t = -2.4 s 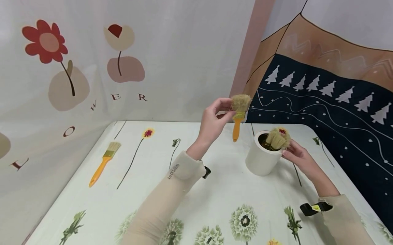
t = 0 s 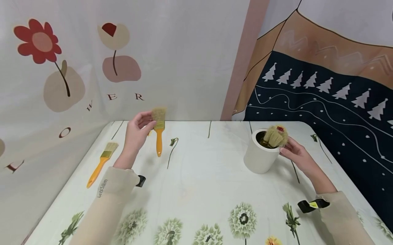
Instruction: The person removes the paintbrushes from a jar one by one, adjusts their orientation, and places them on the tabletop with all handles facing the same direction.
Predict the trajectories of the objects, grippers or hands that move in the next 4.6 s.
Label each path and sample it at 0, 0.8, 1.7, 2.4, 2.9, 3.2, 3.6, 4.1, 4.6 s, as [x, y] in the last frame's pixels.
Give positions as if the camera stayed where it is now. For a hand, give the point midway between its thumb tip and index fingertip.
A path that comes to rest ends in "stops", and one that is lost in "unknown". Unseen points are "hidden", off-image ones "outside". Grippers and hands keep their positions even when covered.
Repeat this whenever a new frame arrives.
wide orange-handled paintbrush: [159, 131] [132, 142] [119, 159] [118, 165] stops
left hand: [149, 117] [122, 126] [114, 142] [113, 151] [113, 151] [111, 148] [110, 145] [113, 141] [118, 138]

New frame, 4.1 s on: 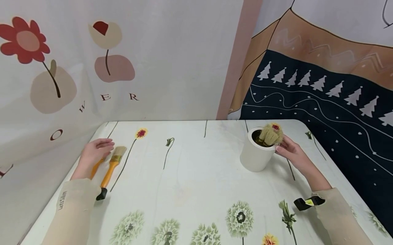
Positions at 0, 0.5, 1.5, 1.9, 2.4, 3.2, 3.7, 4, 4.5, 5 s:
left hand: [107, 143] [112, 140] [130, 138] [141, 136] [157, 132] [181, 128] [193, 125] [199, 125] [209, 123] [222, 125]

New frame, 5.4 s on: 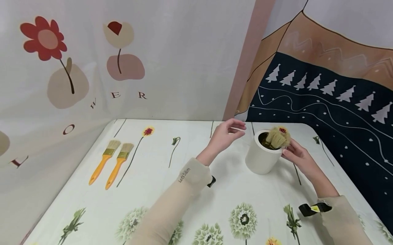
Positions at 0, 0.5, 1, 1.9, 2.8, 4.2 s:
narrow orange-handled paintbrush: hidden hidden hidden [273, 143] [272, 141] [276, 133]
left hand: [240, 128] [251, 133] [263, 136] [267, 140] [266, 138] [271, 126]

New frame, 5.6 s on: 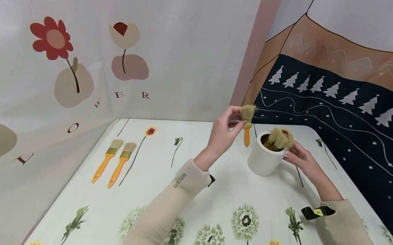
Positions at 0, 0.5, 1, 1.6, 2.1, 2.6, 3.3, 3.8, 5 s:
narrow orange-handled paintbrush: [247, 125] [227, 126] [208, 128] [182, 134] [160, 142] [143, 150] [136, 160] [135, 163] [135, 165]
left hand: [241, 117] [220, 116] [200, 117] [173, 122] [153, 127] [137, 135] [133, 146] stops

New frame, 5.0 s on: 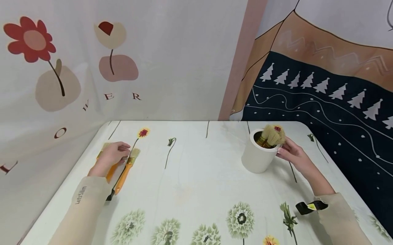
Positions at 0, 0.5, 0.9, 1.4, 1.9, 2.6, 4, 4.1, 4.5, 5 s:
left hand: [124, 150] [125, 140] [132, 134] [144, 128] [160, 125] [193, 126] [258, 130] [260, 130] [263, 133] [261, 135]

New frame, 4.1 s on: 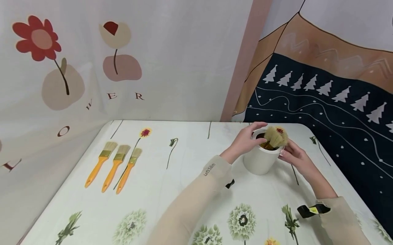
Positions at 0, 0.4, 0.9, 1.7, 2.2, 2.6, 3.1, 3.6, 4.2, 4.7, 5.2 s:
narrow orange-handled paintbrush: hidden hidden [269, 143] [266, 140] [263, 128] [248, 118] [228, 118] [216, 122] [192, 130] [173, 140] [158, 148]
left hand: [262, 132] [266, 134] [264, 137] [264, 131] [258, 114] [240, 103] [220, 102] [207, 106] [184, 114] [165, 123] [151, 130]

